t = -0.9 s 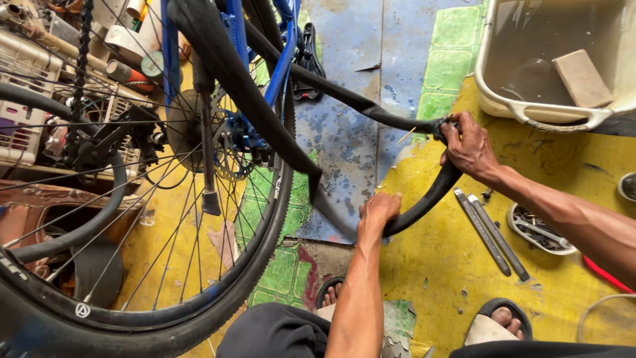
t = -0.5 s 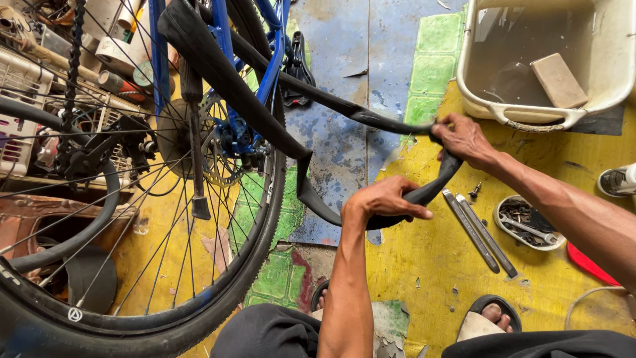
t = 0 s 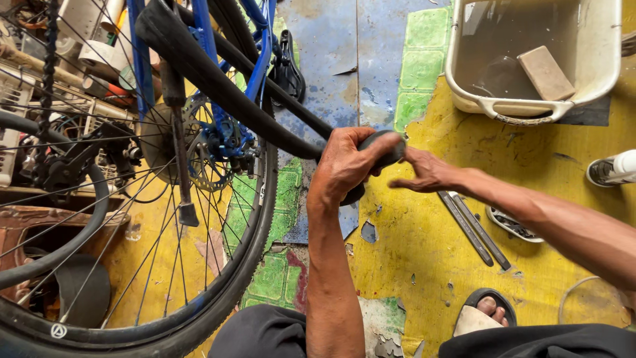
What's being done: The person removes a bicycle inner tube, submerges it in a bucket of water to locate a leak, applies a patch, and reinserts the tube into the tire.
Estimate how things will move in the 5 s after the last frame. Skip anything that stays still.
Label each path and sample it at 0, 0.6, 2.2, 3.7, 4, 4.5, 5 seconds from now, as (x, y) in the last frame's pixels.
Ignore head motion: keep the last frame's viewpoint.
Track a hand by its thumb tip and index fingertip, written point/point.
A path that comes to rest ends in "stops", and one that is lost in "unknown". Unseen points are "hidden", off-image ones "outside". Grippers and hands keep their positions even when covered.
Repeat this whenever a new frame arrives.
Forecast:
black bicycle inner tube: (388, 149) (402, 134) (436, 231) (390, 183) (387, 186) (386, 190) (355, 150)
left hand: (399, 141)/(391, 149) (265, 112)/(227, 117) outside (382, 190)/(380, 190) (386, 194)/(381, 189) stops
right hand: (392, 182)/(385, 153) (415, 117)/(412, 121) (412, 223)/(412, 231) (384, 164)/(386, 166) (376, 167)/(379, 170) (372, 177)/(381, 177) (396, 153)/(413, 167)

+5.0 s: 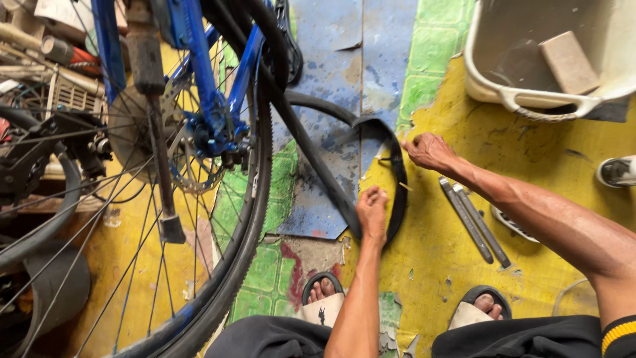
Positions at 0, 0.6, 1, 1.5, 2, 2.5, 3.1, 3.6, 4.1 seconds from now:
left hand: (385, 187)/(379, 180) (353, 128)/(369, 116) (410, 55)/(420, 55) (435, 69)/(450, 59) (387, 87)/(420, 79) (398, 99)/(407, 105) unknown
right hand: (400, 141)/(416, 157) (409, 94)/(406, 93) (473, 65)/(465, 80) (500, 64)/(486, 80) (510, 55)/(463, 65) (457, 50)/(413, 94) unknown

